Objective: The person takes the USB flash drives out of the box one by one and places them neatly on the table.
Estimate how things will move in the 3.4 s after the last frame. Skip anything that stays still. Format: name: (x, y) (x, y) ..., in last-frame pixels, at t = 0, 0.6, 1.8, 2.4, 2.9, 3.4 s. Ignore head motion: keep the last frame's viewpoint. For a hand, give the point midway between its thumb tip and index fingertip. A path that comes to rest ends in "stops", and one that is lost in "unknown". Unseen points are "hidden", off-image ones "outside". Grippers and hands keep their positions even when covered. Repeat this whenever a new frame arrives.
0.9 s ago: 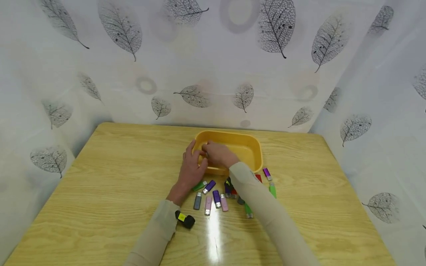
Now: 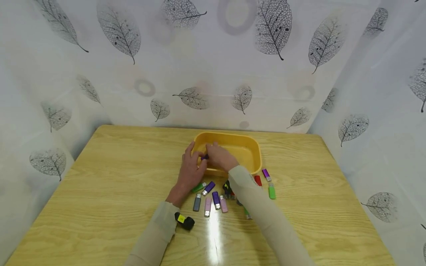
dark purple USB flash drive: (205, 157) (206, 157) (240, 164) (266, 179) (270, 189) (275, 186)
right hand: (204, 156) (206, 157) (238, 167) (263, 182) (269, 193) (273, 188)

